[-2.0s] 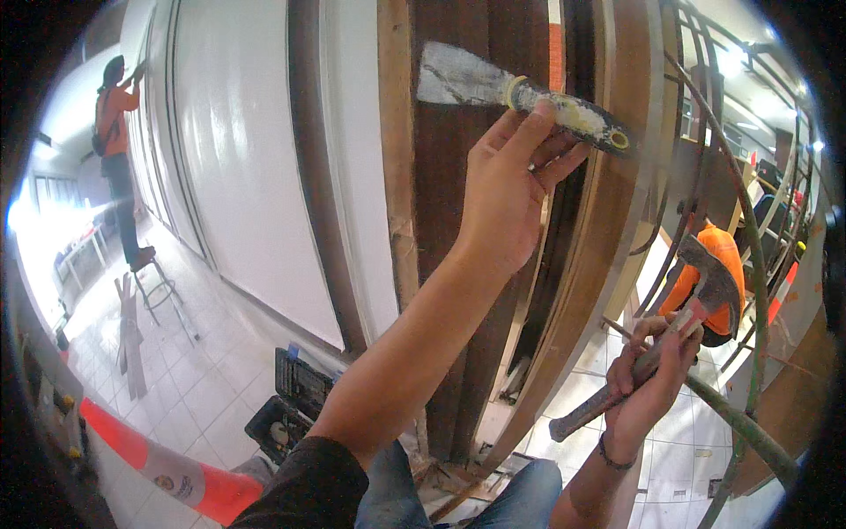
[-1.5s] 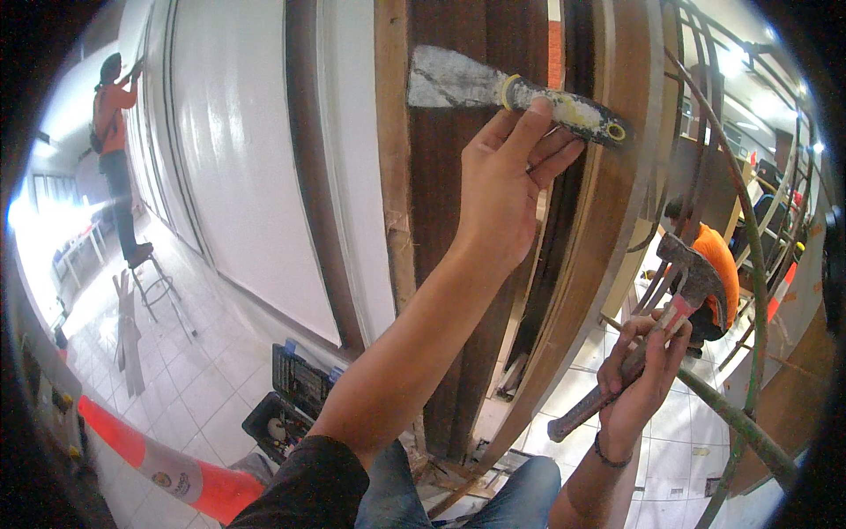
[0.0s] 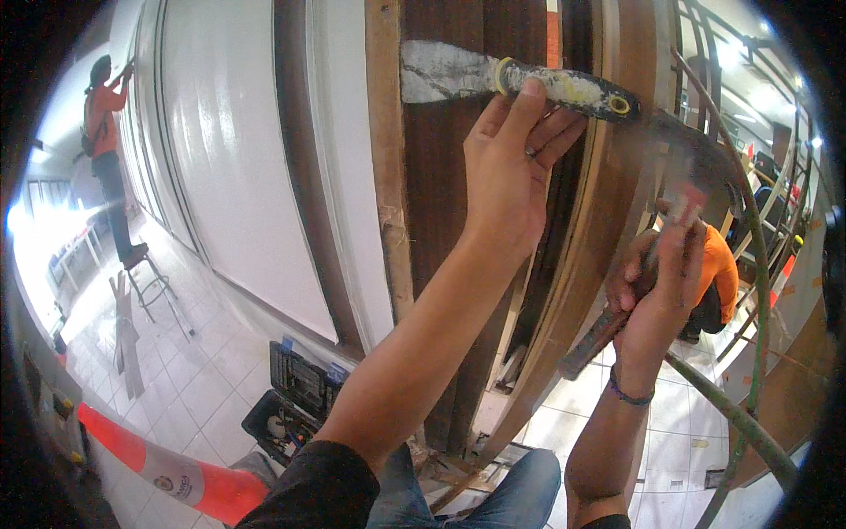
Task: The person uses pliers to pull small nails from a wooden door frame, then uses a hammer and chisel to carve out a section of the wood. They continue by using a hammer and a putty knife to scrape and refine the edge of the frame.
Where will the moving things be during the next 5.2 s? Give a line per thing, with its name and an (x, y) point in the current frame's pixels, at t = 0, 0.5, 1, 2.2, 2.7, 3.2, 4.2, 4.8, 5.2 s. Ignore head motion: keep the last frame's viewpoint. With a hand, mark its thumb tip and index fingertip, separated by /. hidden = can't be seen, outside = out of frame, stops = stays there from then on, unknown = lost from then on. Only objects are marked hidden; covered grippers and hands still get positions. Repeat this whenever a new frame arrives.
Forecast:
paint-stained putty knife with black and yellow handle: (512, 78) (520, 100) (512, 99) (510, 92) (510, 87) (508, 87) (506, 88) (509, 90) (501, 90)
claw hammer with worn red handle: (654, 264) (655, 277) (645, 274) (637, 266) (642, 260) (638, 261) (636, 264) (647, 269) (630, 258)
left hand: (529, 84)/(549, 88) (539, 107)/(551, 116) (525, 110)/(544, 112) (526, 101)/(540, 101) (529, 97)/(545, 100) (523, 96)/(541, 99) (513, 99)/(528, 98) (516, 107)/(531, 102) (510, 100)/(530, 94)
right hand: (687, 226)/(670, 202) (685, 244)/(667, 219) (668, 250)/(650, 228) (680, 238)/(669, 213) (672, 229)/(654, 222) (664, 232)/(648, 224) (664, 238)/(639, 242) (678, 244)/(643, 243) (695, 250)/(659, 249)

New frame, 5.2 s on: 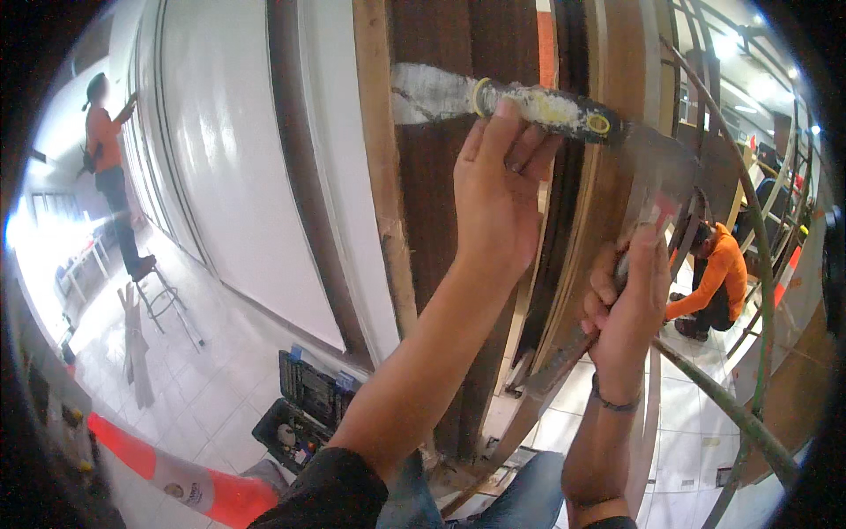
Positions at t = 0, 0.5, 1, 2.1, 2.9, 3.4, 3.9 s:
paint-stained putty knife with black and yellow handle: (492, 99) (479, 95) (480, 103) (466, 250) (483, 226) (499, 169) (491, 175)
claw hammer with worn red handle: (628, 262) (619, 263) (618, 259) (621, 274) (623, 280) (627, 290) (613, 314)
left hand: (500, 109)/(521, 101) (480, 78)/(478, 55) (466, 87)/(483, 65) (500, 287)/(508, 243) (494, 235)/(498, 201) (508, 166)/(509, 140) (500, 175)/(499, 147)
right hand: (694, 251)/(657, 252) (645, 233)/(614, 247) (640, 236)/(611, 244) (647, 252)/(617, 252) (661, 259)/(623, 252) (662, 267)/(629, 254) (654, 301)/(633, 283)

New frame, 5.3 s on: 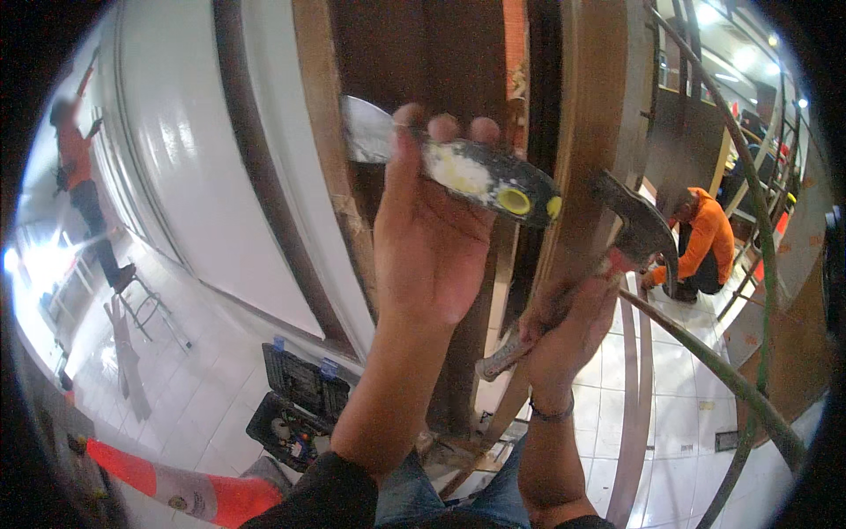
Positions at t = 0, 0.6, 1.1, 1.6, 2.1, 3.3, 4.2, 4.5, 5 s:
paint-stained putty knife with black and yellow handle: (430, 156) (405, 192) (444, 146) (413, 234) (420, 315) (452, 225) (447, 227) (443, 226) (437, 232)
claw hammer with worn red handle: (584, 291) (574, 288) (587, 296) (579, 299) (576, 305) (594, 337) (597, 358) (585, 344) (578, 329)
left hand: (393, 144)/(420, 108) (356, 163)/(380, 130) (439, 134)/(472, 129) (404, 227)/(439, 245) (427, 308)/(444, 318) (454, 227)/(478, 203) (445, 226)/(465, 208) (439, 223)/(460, 205) (428, 229)/(432, 189)
right hand: (600, 273)/(579, 266) (599, 268)/(565, 272) (603, 287)/(601, 257) (602, 286)/(583, 264) (605, 293)/(583, 270) (624, 328)/(596, 313) (613, 337)/(588, 328) (608, 336)/(593, 310) (591, 313)/(574, 303)

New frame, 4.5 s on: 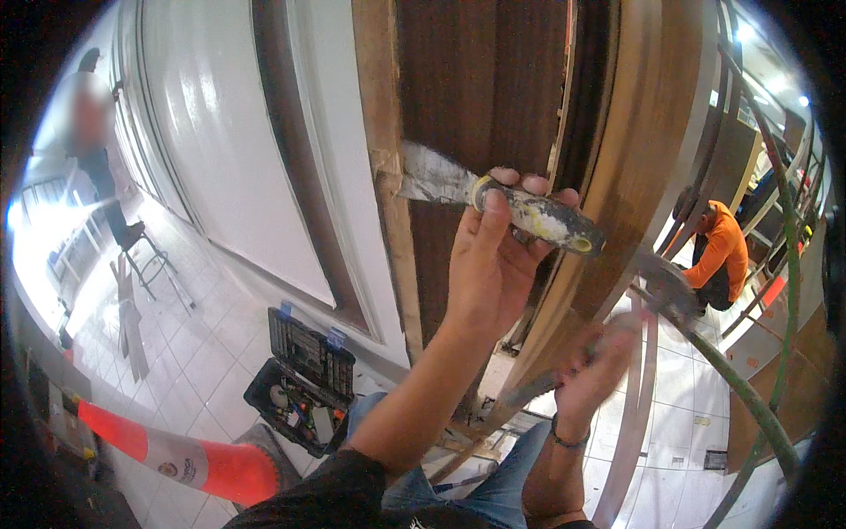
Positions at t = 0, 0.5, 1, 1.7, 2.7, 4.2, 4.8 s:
paint-stained putty knife with black and yellow handle: (489, 196) (481, 202) (477, 205) (450, 244) (482, 214) (518, 139) (522, 126)
claw hammer with worn red handle: (611, 340) (611, 322) (619, 313) (621, 330) (619, 330) (615, 320) (667, 288)
left hand: (486, 192)/(509, 177) (474, 197)/(478, 156) (408, 192)/(428, 152) (400, 211)/(423, 174) (479, 221)/(496, 196) (519, 130)/(549, 122) (514, 117)/(553, 106)
right hand: (636, 334)/(622, 306) (623, 308)/(604, 296) (616, 301)/(592, 297) (618, 296)/(596, 289) (617, 304)/(597, 282) (625, 318)/(622, 288) (680, 311)/(655, 277)

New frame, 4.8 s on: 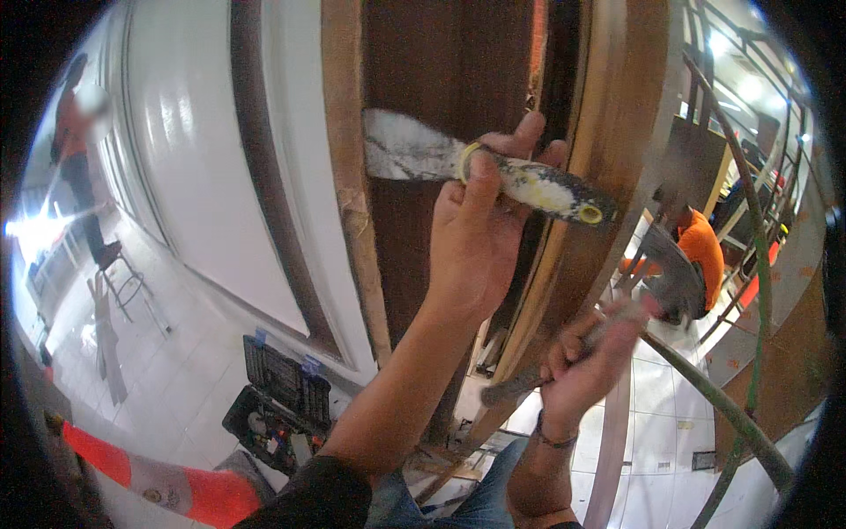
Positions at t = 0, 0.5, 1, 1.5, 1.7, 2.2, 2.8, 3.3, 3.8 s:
paint-stained putty knife with black and yellow handle: (478, 165) (471, 166) (466, 163) (435, 187) (440, 174) (358, 251) (411, 454) (435, 469) (449, 402)
claw hammer with worn red handle: (605, 335) (622, 350) (609, 340) (575, 322) (571, 323) (552, 324) (461, 460) (421, 504) (421, 504)
left hand: (470, 158)/(511, 143) (464, 163)/(505, 134) (459, 161)/(498, 129) (386, 162)/(407, 107) (361, 155)/(389, 115) (348, 175)/(360, 149) (396, 456)/(402, 450) (420, 452)/(416, 441) (349, 321)/(329, 289)
right hand: (644, 331)/(619, 299) (653, 326)/(620, 304) (633, 323)/(600, 303) (597, 305)/(581, 286) (592, 303)/(574, 292) (581, 285)/(561, 279) (455, 489)/(461, 489) (406, 484)/(408, 483) (445, 412)/(444, 399)

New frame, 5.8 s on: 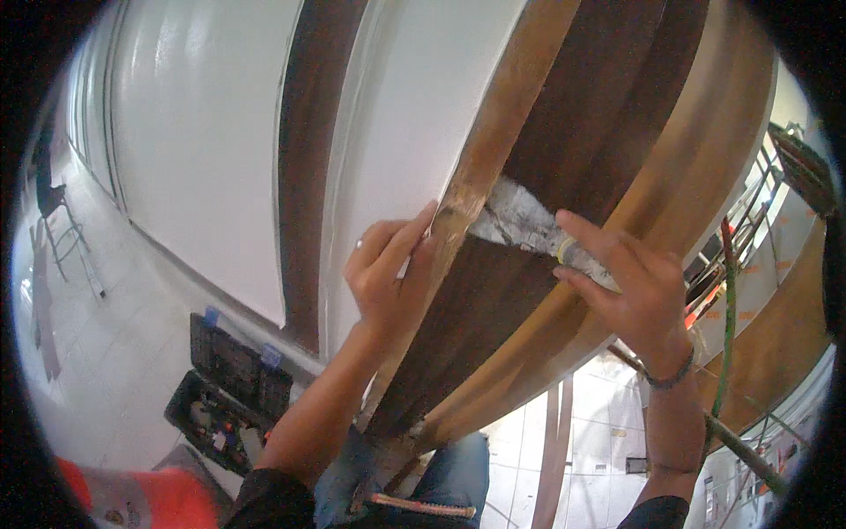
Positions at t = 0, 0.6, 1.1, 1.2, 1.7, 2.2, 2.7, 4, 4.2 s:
paint-stained putty knife with black and yellow handle: (562, 247) (567, 237) (551, 247) (552, 237) (550, 252) (545, 260) (564, 232) (574, 233) (578, 234)
left hand: (425, 235)/(425, 207) (433, 238)/(430, 206) (431, 236)/(423, 206) (433, 238)/(427, 206) (432, 238)/(428, 208) (437, 236)/(435, 205) (444, 243)/(442, 205) (452, 234)/(450, 203) (452, 232)/(452, 201)
right hand: (571, 279)/(570, 225) (571, 274)/(578, 214) (555, 280)/(562, 232) (557, 266)/(567, 222) (558, 288)/(569, 235) (566, 311)/(570, 263) (559, 251)/(558, 199) (573, 250)/(600, 223) (586, 257)/(600, 219)

